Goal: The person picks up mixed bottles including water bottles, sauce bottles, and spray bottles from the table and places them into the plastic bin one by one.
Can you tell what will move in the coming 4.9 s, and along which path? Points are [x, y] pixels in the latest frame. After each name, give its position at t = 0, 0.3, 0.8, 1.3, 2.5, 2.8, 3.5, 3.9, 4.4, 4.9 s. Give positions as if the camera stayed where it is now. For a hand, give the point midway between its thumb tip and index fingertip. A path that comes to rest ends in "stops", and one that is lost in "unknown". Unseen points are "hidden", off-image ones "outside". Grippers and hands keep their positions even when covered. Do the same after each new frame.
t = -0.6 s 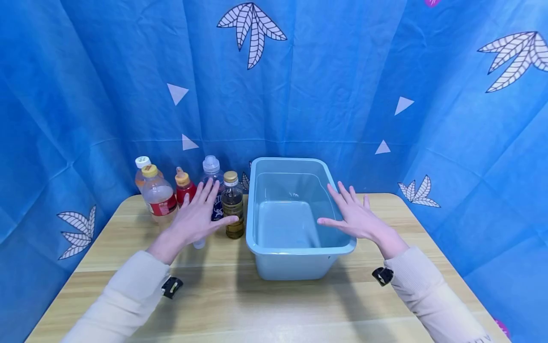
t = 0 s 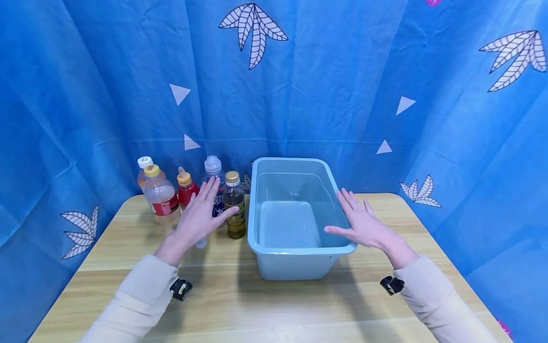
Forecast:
olive oil bottle with gold cap: [235, 206] [235, 206] [235, 206] [235, 206] [234, 206] [234, 206] [232, 207] [230, 206] [226, 202] [222, 195]
left hand: [223, 194] [222, 190] [222, 186] [226, 182] [230, 177] [229, 177] [226, 177] [224, 174] [220, 167] [215, 154]

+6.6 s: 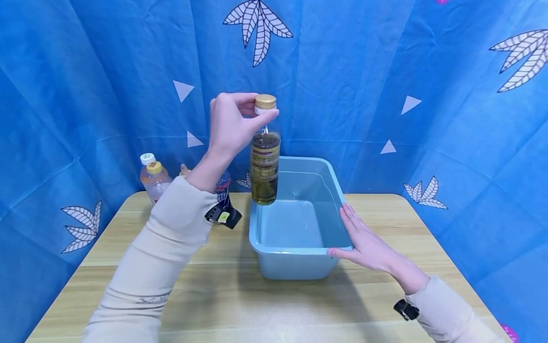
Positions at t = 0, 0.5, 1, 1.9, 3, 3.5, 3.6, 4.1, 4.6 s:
olive oil bottle with gold cap: [265, 156] [278, 160] [283, 166] [290, 174] [299, 185] [302, 187] [303, 188] [306, 190] [307, 190]
left hand: [267, 101] [282, 112] [287, 124] [293, 139] [301, 153] [305, 158] [306, 158] [309, 161] [311, 161]

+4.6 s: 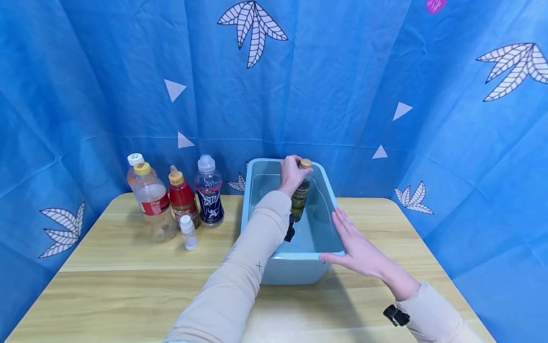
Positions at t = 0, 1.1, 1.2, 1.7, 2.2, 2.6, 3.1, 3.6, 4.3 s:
left hand: [304, 164] [303, 154] [304, 153] [309, 150] [311, 157] [306, 165] [290, 179] [264, 186] [227, 206]

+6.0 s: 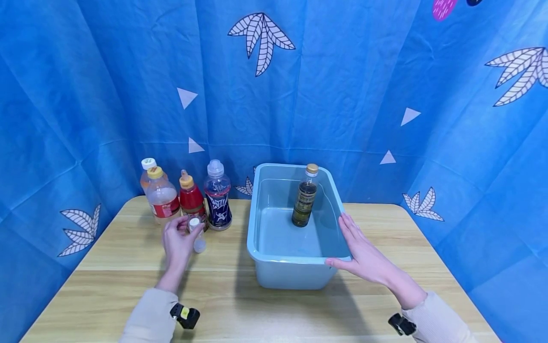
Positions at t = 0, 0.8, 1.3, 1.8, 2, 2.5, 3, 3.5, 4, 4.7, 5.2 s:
small clear bottle with white cap: [197, 235] [197, 235] [199, 235] [204, 233] [205, 232] [212, 227] [220, 219] [228, 209] [241, 198] [262, 191] [278, 191]
left hand: [190, 221] [191, 221] [194, 221] [198, 220] [201, 218] [207, 212] [215, 203] [224, 193] [238, 181] [261, 172] [277, 171]

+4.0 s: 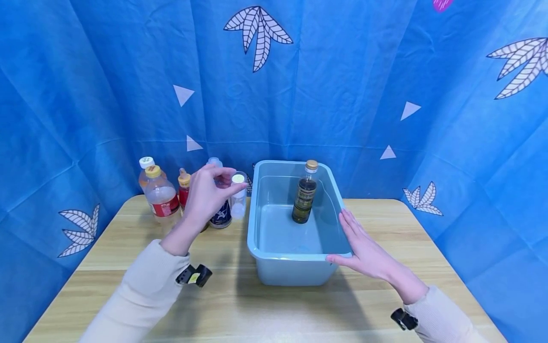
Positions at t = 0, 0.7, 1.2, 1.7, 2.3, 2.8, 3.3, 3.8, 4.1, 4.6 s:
small clear bottle with white cap: [239, 196] [260, 190] [276, 189] [285, 187] [293, 188] [297, 194] [299, 199] [302, 204] [304, 208] [305, 212]
left hand: [236, 179] [260, 170] [276, 168] [287, 167] [294, 169] [299, 178] [302, 185] [305, 191] [306, 194] [307, 198]

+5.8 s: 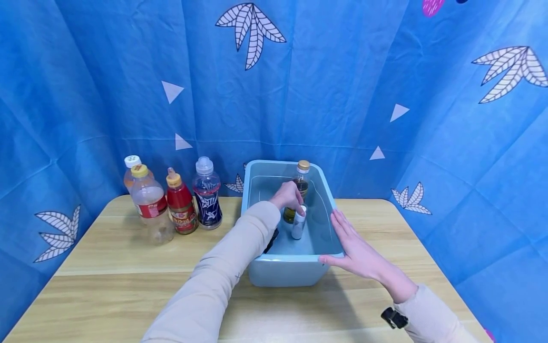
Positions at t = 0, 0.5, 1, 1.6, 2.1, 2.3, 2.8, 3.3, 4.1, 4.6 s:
left hand: [301, 209] [301, 210] [302, 210] [305, 204] [307, 192] [306, 188] [303, 176] [287, 174] [250, 177] [223, 176]

